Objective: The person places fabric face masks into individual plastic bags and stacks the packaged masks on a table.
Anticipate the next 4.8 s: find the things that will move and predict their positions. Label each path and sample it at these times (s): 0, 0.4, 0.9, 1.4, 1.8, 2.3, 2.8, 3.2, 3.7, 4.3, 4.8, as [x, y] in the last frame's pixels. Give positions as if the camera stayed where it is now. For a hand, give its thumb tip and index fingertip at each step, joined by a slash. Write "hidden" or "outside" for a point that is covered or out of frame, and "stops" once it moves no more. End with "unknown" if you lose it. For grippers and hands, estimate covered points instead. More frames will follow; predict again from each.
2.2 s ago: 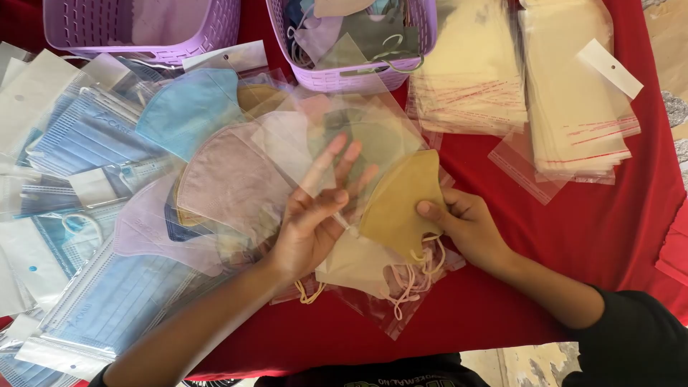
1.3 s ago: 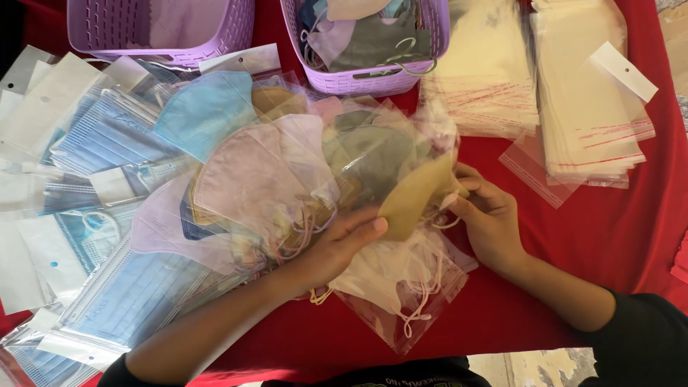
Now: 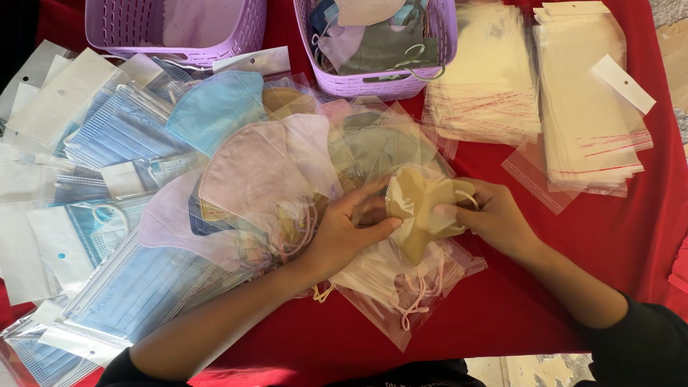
mustard yellow fabric mask: [421, 211] [422, 209] [422, 217] [425, 226] [425, 197] [342, 153] stops
clear plastic bag: [417, 199] [420, 200] [424, 208] [429, 219] [429, 195] [349, 156] stops
pink fabric mask: hidden hidden hidden hidden outside outside outside outside outside outside [395, 207]
left hand: [396, 225]/[390, 176] [399, 223]/[392, 173] [394, 226]/[388, 181] [409, 236]/[397, 188] [376, 185]/[373, 171] [292, 116]/[265, 45] [403, 1]/outside [411, 10]/outside outside outside [359, 186]/[370, 168]
right hand: [437, 209]/[433, 190] [440, 211]/[442, 200] [424, 214]/[425, 206] [427, 220]/[430, 208] [441, 197]/[441, 173] [408, 244]/[399, 206] [408, 242]/[398, 207] [409, 243]/[398, 208] [406, 246]/[395, 210] [406, 245]/[393, 210] [417, 232]/[412, 194]

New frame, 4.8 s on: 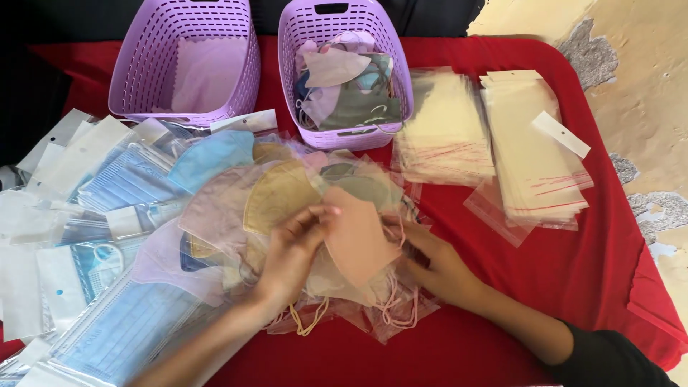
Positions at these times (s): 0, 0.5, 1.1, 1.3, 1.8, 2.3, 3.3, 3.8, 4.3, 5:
mustard yellow fabric mask: [279, 196] [279, 196] [279, 196] [279, 196] [295, 203] [259, 212] [279, 204] stops
clear plastic bag: [279, 200] [279, 200] [279, 200] [279, 200] [298, 208] [260, 216] [279, 208] stops
pink fabric mask: [357, 236] [354, 238] [323, 218] [325, 219] [342, 227] [325, 216] [321, 217] [343, 232] [343, 229] [370, 234]
clear plastic bag: hidden hidden hidden hidden hidden hidden [436, 143] [399, 225] [380, 239] [418, 287]
pile of bagged fabric masks: [306, 236] [306, 236] [306, 236] [310, 233] [294, 235] [258, 233] [275, 231] stops
left hand: [332, 221]/[341, 206] [340, 253]/[336, 216] [315, 223]/[317, 204] [319, 226]/[320, 206] [335, 241]/[338, 217] [318, 228]/[319, 199] [311, 212]/[324, 206] [342, 233]/[356, 244] [353, 257]/[360, 250] [366, 263]/[373, 251]
right hand: [389, 264]/[383, 229] [467, 186]/[445, 177] [428, 209]/[422, 192] [395, 260]/[403, 202] [363, 303]/[371, 224] [329, 290]/[338, 213] [455, 179]/[450, 173] [415, 242]/[412, 236] [412, 253]/[406, 249] [387, 250]/[389, 238]

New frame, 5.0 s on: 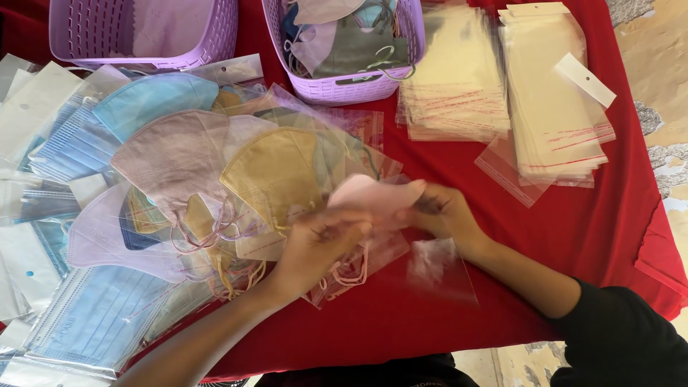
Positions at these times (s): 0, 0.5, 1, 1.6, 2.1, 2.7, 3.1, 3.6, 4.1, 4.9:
pink fabric mask: [374, 199] [407, 186] [480, 143] [427, 209] [417, 198] [403, 195] [398, 199] [403, 207] [400, 211] [416, 209]
clear plastic bag: [425, 253] [352, 149] [327, 155] [367, 172] [357, 164] [383, 168] [380, 172] [394, 193] [400, 193] [411, 198]
left hand: [369, 230]/[377, 217] [344, 206]/[319, 163] [321, 187]/[294, 152] [360, 226]/[340, 173] [364, 236]/[349, 172] [379, 238]/[364, 176] [391, 265]/[390, 218] [373, 237]/[374, 193] [370, 237]/[371, 196] [381, 267]/[379, 195]
right hand: [390, 214]/[391, 201] [433, 196]/[438, 140] [508, 152]/[541, 110] [439, 184]/[431, 178] [441, 186]/[440, 183] [428, 200]/[431, 192] [423, 209]/[416, 203] [425, 207]/[423, 203] [426, 222]/[426, 221] [423, 213]/[432, 222]

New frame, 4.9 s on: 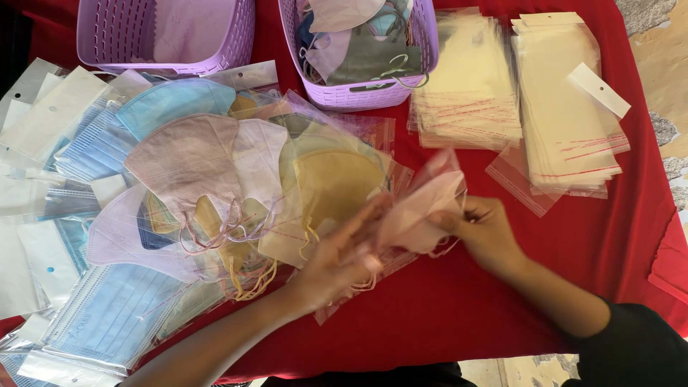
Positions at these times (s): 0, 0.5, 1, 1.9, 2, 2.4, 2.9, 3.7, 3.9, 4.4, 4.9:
pink fabric mask: [421, 213] [408, 230] [404, 225] [401, 230] [400, 232] [366, 203] [172, 210] stops
clear plastic bag: [417, 201] [392, 220] [396, 218] [406, 224] [407, 225] [375, 199] [176, 210] stops
pale whitish-pink fabric mask: [344, 13] [344, 13] [344, 13] [344, 13] [344, 13] [344, 13] [344, 13] [344, 13] [344, 13] [363, 9] [392, 8]
pile of bagged fabric masks: [276, 202] [276, 202] [276, 202] [276, 202] [276, 202] [276, 202] [276, 202] [230, 220] stops
left hand: [386, 267]/[386, 198] [376, 246]/[374, 216] [382, 255]/[378, 206] [375, 237]/[375, 193] [372, 236]/[372, 202] [330, 204]/[323, 162] [311, 189]/[304, 180] [345, 221]/[346, 179] [364, 192]/[360, 155] [354, 35]/[354, 18] [365, 32]/[383, 14]
right hand: [429, 217]/[437, 226] [426, 231]/[427, 209] [434, 222]/[433, 205] [409, 229]/[416, 223] [409, 227]/[417, 224] [409, 230]/[407, 220] [425, 205]/[421, 174] stops

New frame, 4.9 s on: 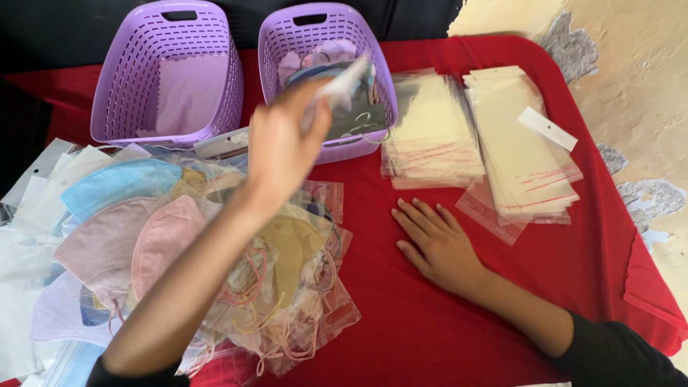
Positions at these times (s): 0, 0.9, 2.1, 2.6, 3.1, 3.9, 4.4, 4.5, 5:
pale whitish-pink fabric mask: [342, 86] [351, 258] [349, 252] [397, 206] [423, 201] [380, 251] stops
clear plastic bag: hidden [426, 141] [358, 227] [319, 217] [318, 207] [373, 241] [371, 242] [372, 242] [379, 247]
left hand: [325, 103]/[339, 88] [326, 255]/[347, 235] [343, 256]/[348, 245] [323, 237]/[326, 230] [315, 234]/[321, 222] [362, 292]/[369, 241] [359, 277]/[359, 233] [352, 266]/[353, 238] [348, 257]/[353, 227]
right hand: [400, 242]/[393, 212] [448, 181]/[443, 177] [383, 255]/[384, 212] [428, 215]/[427, 196] [458, 205]/[457, 197] [413, 235]/[407, 229] [414, 239]/[408, 223] [408, 254]/[403, 222] [406, 250]/[408, 237]

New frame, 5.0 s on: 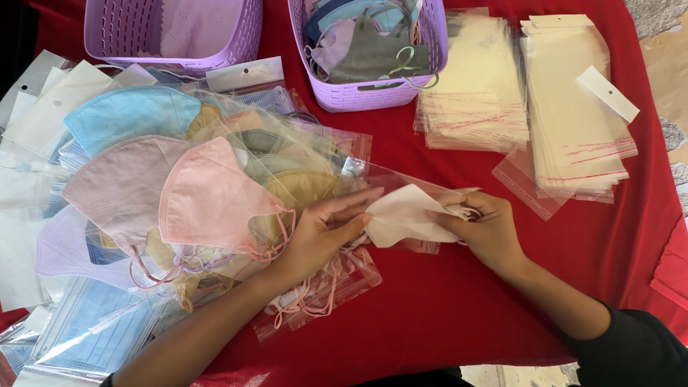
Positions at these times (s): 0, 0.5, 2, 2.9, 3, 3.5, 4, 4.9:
pale whitish-pink fabric mask: [409, 215] [412, 218] [406, 223] [400, 222] [396, 226] [394, 214] [264, 159] [149, 134]
clear plastic bag: [403, 206] [405, 210] [403, 215] [400, 217] [402, 220] [403, 213] [276, 166] [157, 138]
left hand: [371, 215]/[379, 183] [385, 239]/[392, 194] [368, 222]/[371, 203] [380, 241]/[385, 200] [382, 249]/[391, 209] [364, 216]/[366, 186] [228, 153]/[209, 107] [362, 87]/[381, 57]
right hand: [430, 213]/[434, 199] [428, 217]/[426, 203] [435, 226]/[427, 211] [423, 225]/[422, 212] [420, 229]/[419, 217] [423, 218]/[418, 207] [413, 227]/[407, 195] [402, 241]/[393, 197]

